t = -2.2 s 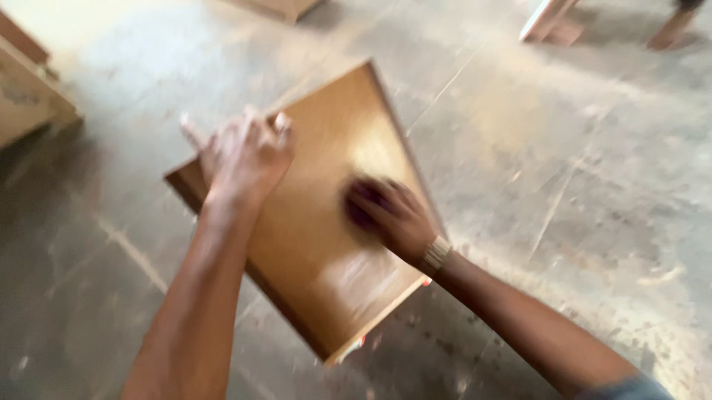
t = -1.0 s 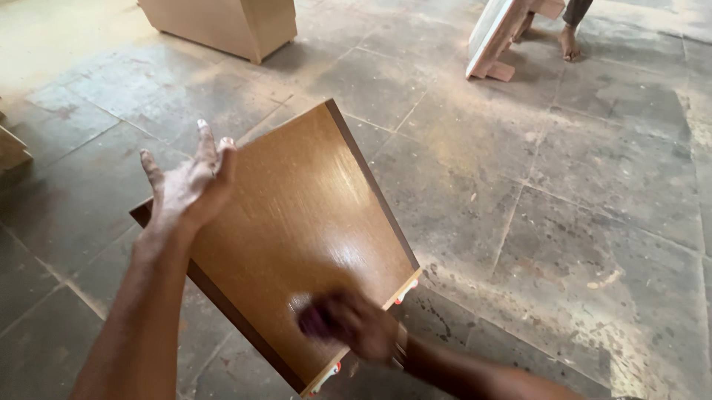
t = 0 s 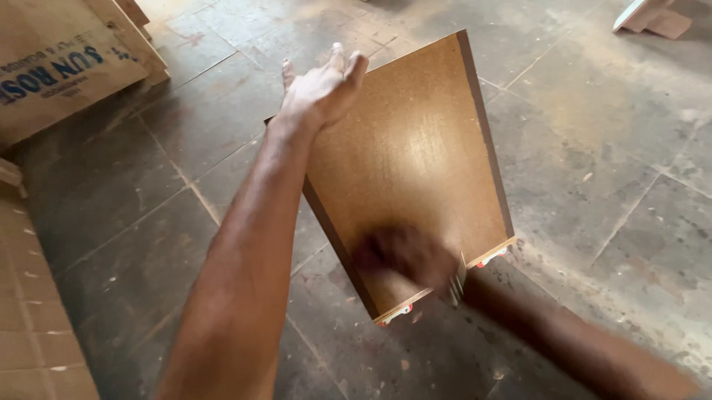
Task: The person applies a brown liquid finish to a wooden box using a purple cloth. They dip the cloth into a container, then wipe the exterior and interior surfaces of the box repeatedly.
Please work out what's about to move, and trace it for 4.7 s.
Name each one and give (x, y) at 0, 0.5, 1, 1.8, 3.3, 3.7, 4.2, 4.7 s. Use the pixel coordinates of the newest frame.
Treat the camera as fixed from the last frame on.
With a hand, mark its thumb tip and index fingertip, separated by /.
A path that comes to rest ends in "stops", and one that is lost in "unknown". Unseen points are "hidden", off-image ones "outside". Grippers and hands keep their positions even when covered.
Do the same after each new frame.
wooden box: (403, 169) (399, 162) (392, 175) (403, 178) (457, 237) (462, 234) (462, 237) (467, 240)
purple cloth: (373, 253) (368, 300) (504, 233) (533, 301) (477, 350) (581, 298) (646, 225) (506, 118)
left hand: (354, 55)/(333, 43) (370, 64)/(348, 58) (358, 84)/(346, 99) (379, 108)/(349, 120) (453, 248)/(436, 233) (445, 251)/(439, 235) (457, 250)/(445, 236) (466, 274)/(444, 270)
right hand: (383, 263)/(367, 243) (360, 305)/(357, 293) (506, 240)/(506, 210) (533, 309)/(534, 275) (480, 399)/(466, 377) (598, 324)/(558, 299) (639, 222)/(622, 217) (500, 117)/(524, 115)

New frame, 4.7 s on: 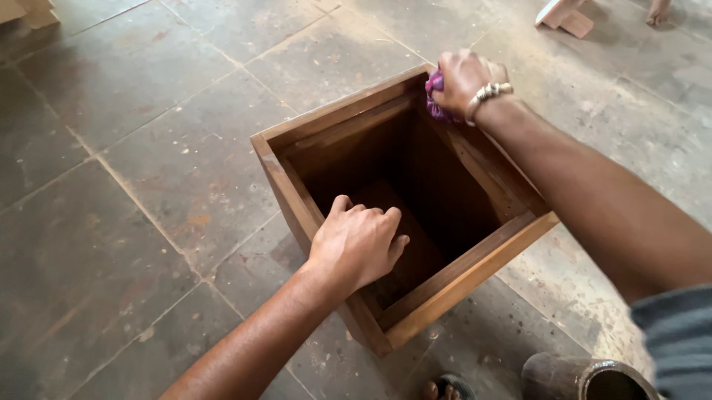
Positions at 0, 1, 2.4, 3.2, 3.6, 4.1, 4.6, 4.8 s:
purple cloth: (441, 96) (482, 125) (389, 77) (313, 107) (306, 110) (332, 231) (376, 315) (359, 274)
left hand: (401, 241)/(382, 237) (407, 246)/(383, 241) (408, 238)/(385, 237) (408, 238)/(388, 232) (420, 223)/(397, 228) (109, 175)/(176, 166) (195, 178)/(233, 174) (232, 170)/(261, 169)
right hand: (435, 94)/(455, 93) (469, 121)/(478, 125) (410, 91)/(386, 73) (334, 129)/(309, 100) (318, 127)/(292, 107) (359, 238)/(318, 233) (400, 335)/(358, 321) (403, 302)/(358, 285)

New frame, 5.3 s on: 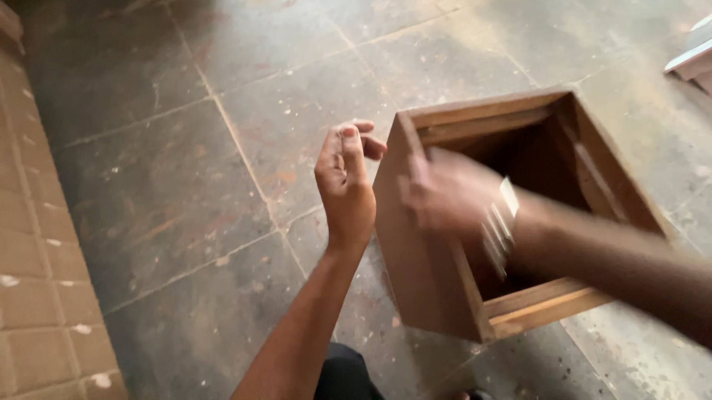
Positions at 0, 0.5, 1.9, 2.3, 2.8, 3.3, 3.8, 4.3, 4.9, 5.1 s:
purple cloth: (477, 289) (494, 304) (452, 343) outside hidden hidden hidden hidden hidden hidden
square board with reddish putty: hidden hidden hidden hidden outside outside outside (665, 379) (604, 359) (589, 355)
left hand: (347, 131)/(369, 129) (336, 136)/(351, 130) (460, 201)/(458, 198) (509, 261)/(511, 248) (575, 333)/(586, 316) outside/(639, 399) outside (613, 350)/(611, 364) (595, 344)/(584, 352) (590, 341)/(591, 329)
right hand: (445, 213)/(440, 199) (487, 348)/(480, 331) (452, 351)/(461, 351) outside outside outside outside outside outside outside

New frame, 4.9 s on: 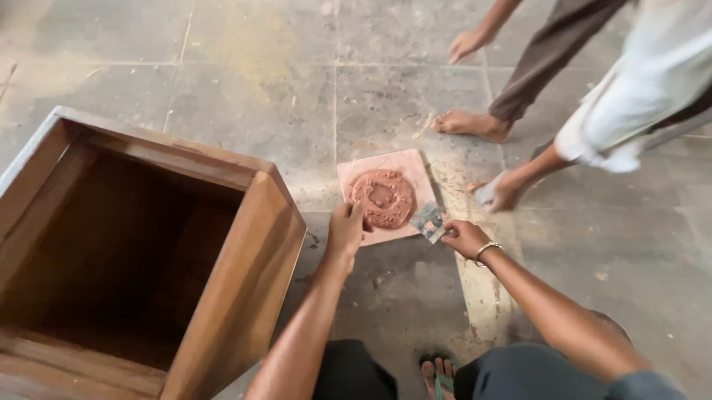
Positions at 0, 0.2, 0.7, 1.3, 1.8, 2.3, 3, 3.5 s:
wooden box: (139, 261) (139, 261) (116, 270) (129, 262) (146, 239) stops
metal scraper blade: (429, 222) (442, 205) (444, 183) (453, 174) (426, 165) (413, 154) (412, 162) (411, 168)
left hand: (363, 205)/(365, 216) (358, 208)/(352, 200) (305, 235)/(306, 212) (269, 216)/(263, 195) (324, 220)/(313, 207) (369, 262)/(360, 239) (351, 223)/(349, 216) (389, 270)/(372, 244)
right hand: (431, 236)/(437, 225) (420, 228)/(449, 217) (426, 220)/(448, 207) (431, 220)/(433, 219) (424, 221)/(425, 218) (418, 210)/(420, 204) (384, 187)/(379, 177) (420, 222)/(423, 214)

